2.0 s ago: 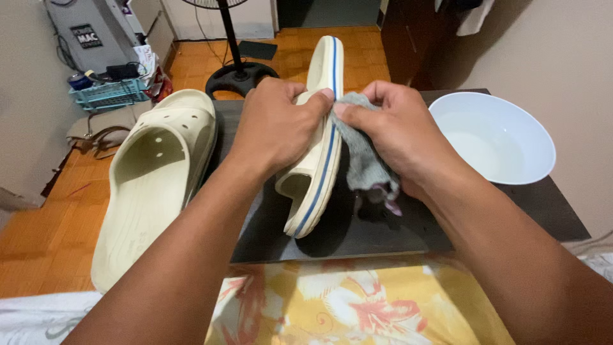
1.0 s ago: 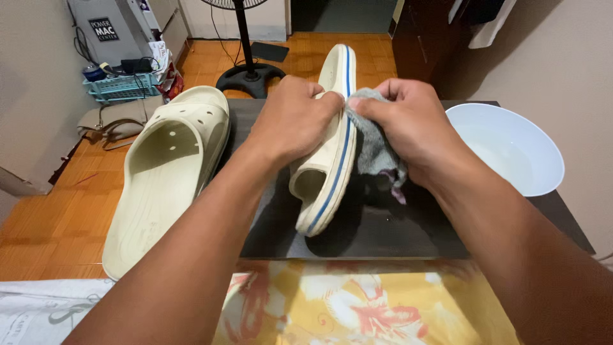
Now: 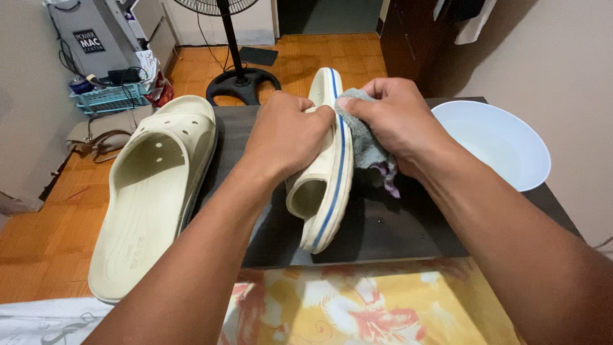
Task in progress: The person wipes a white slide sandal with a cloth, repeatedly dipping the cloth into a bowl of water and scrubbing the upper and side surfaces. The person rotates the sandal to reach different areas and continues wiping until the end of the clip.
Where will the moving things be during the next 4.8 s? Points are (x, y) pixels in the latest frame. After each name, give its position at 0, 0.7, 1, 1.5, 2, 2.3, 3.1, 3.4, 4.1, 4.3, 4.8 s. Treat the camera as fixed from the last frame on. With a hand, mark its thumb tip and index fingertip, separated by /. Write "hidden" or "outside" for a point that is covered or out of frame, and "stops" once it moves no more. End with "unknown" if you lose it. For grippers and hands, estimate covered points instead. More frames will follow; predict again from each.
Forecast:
white slide sandal with blue stripe: (329, 160) (329, 159) (332, 160) (345, 166) (343, 168) (347, 168) (343, 166) stops
gray cleaning cloth: (367, 142) (368, 143) (382, 169) (387, 166) (380, 148) (393, 181) (378, 159) (372, 148) (369, 142) (364, 138) (361, 134)
left hand: (326, 112)/(320, 138) (327, 109)/(321, 131) (328, 112)/(324, 134) (339, 113)/(325, 145) (338, 112)/(336, 145) (345, 113)/(337, 139) (336, 106)/(325, 135) (330, 108)/(321, 138) (335, 110)/(321, 137) (328, 105)/(318, 132) (335, 102)/(324, 128)
right hand: (344, 101)/(349, 109) (345, 102)/(355, 108) (354, 128)/(362, 134) (360, 124)/(371, 129) (355, 110)/(361, 116) (369, 149)/(377, 156) (354, 122)/(364, 124) (353, 112)/(361, 118) (340, 99)/(354, 106) (342, 104)/(354, 111) (338, 98)/(350, 103)

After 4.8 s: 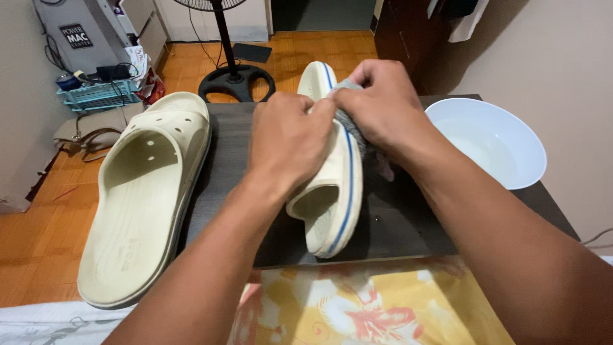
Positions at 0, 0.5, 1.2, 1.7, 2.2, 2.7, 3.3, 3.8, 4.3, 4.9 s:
gray cleaning cloth: (355, 128) (362, 140) (357, 145) (360, 148) (352, 130) (354, 156) (359, 155) (353, 133) (361, 164) (360, 150)
left hand: (329, 95)/(318, 123) (323, 99)/(314, 131) (320, 100)/(316, 133) (319, 99)/(313, 130) (320, 94)/(315, 126) (314, 98)/(306, 132) (320, 99)/(311, 129) (321, 95)/(314, 121) (322, 100)/(314, 130) (320, 97)/(310, 127)
right hand: (332, 91)/(344, 97) (340, 103)/(352, 107) (340, 111)/(354, 115) (340, 115)/(351, 120) (328, 95)/(342, 97) (336, 123)/(350, 129) (336, 119)/(347, 121) (329, 94)/(343, 98) (338, 124)/(350, 128) (336, 112)/(348, 116)

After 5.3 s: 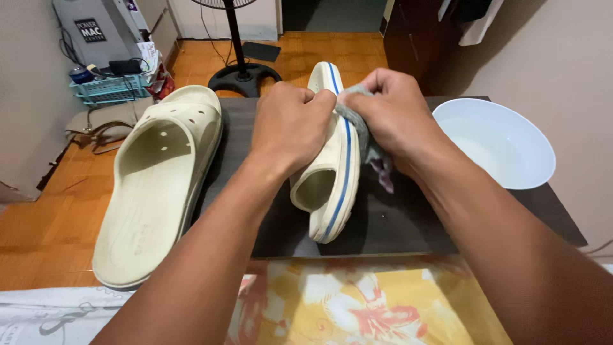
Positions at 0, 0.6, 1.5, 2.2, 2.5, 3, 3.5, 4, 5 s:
gray cleaning cloth: (364, 134) (372, 154) (383, 137) (381, 140) (387, 149) (391, 148) (376, 127) (390, 142) (379, 137)
right hand: (341, 93)/(351, 98) (344, 112)/(354, 118) (346, 105)/(350, 111) (348, 107)/(354, 114) (352, 115)/(355, 122) (356, 116)/(357, 122) (350, 94)/(353, 97) (351, 111)/(353, 118) (342, 110)/(343, 114)

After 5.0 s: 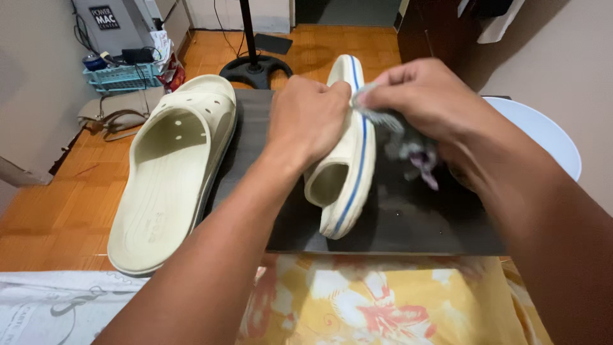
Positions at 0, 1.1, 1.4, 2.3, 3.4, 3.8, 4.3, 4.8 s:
gray cleaning cloth: (399, 134) (380, 123) (381, 132) (388, 143) (380, 117) (386, 137) (389, 124) (420, 101)
left hand: (342, 90)/(339, 126) (339, 93)/(334, 124) (338, 94)/(326, 128) (346, 94)/(335, 125) (343, 92)/(337, 114) (344, 91)/(334, 115) (340, 92)/(336, 121) (335, 93)/(331, 125)
right hand: (362, 105)/(363, 109) (352, 82)/(363, 85) (352, 87)/(365, 93) (360, 97)/(374, 101) (353, 80)/(368, 82) (363, 102)/(378, 108) (359, 82)/(368, 91) (416, 61)/(420, 54)

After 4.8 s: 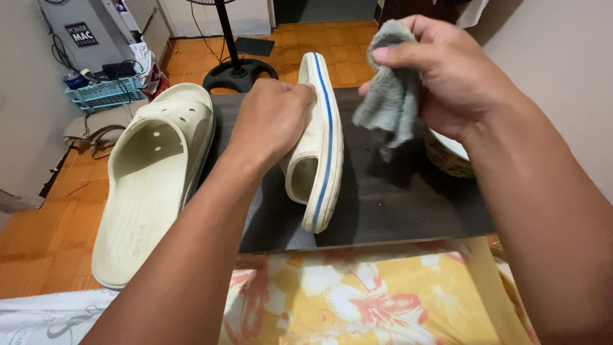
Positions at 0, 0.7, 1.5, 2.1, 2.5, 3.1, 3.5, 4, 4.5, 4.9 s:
white slide sandal with blue stripe: (318, 142) (325, 127) (322, 125) stops
gray cleaning cloth: (390, 92) (383, 123) (380, 135) (378, 146) (368, 125) (366, 126) (372, 149) (372, 151) (364, 124) (372, 144)
left hand: (307, 90)/(307, 122) (318, 95)/(311, 107) (364, 156)/(287, 66) (348, 154)/(303, 82) (349, 150)/(303, 81) (348, 149)/(309, 83) (351, 147)/(308, 83) (350, 145)/(306, 84) (347, 142)/(306, 83) (350, 140)/(307, 82)
right hand: (382, 52)/(385, 45) (351, 91)/(351, 83) (341, 98)/(349, 102) (335, 112)/(342, 114) (331, 88)/(345, 93) (330, 86)/(346, 93) (336, 110)/(347, 114) (337, 104)/(350, 114) (324, 83)/(339, 90) (331, 104)/(345, 110)

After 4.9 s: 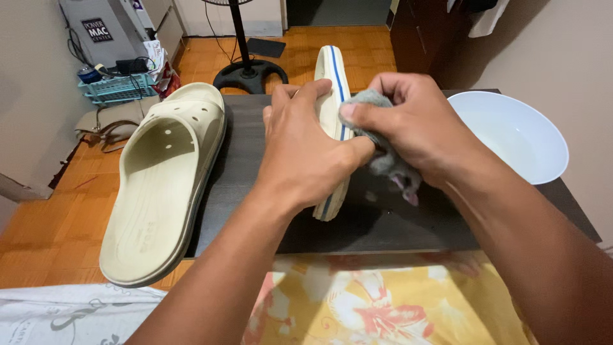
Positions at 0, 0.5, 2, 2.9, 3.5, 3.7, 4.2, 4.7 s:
white slide sandal with blue stripe: (331, 128) (331, 131) (338, 138) (334, 135) (341, 128) (347, 123) stops
gray cleaning cloth: (384, 149) (390, 108) (391, 137) (388, 107) (417, 115) (411, 125) (397, 140) (396, 142)
left hand: (363, 145)/(320, 86) (365, 147)/(320, 84) (367, 112)/(352, 103) (341, 104)/(332, 102) (364, 142)/(323, 77) (380, 172)/(321, 79) (369, 172)/(325, 79) (371, 170)/(326, 83)
right hand: (344, 108)/(358, 115) (385, 52)/(375, 72) (365, 133)/(367, 96) (401, 72)/(393, 62) (396, 82)/(395, 81) (380, 101)/(388, 97) (361, 127)/(377, 118) (362, 125)/(370, 124)

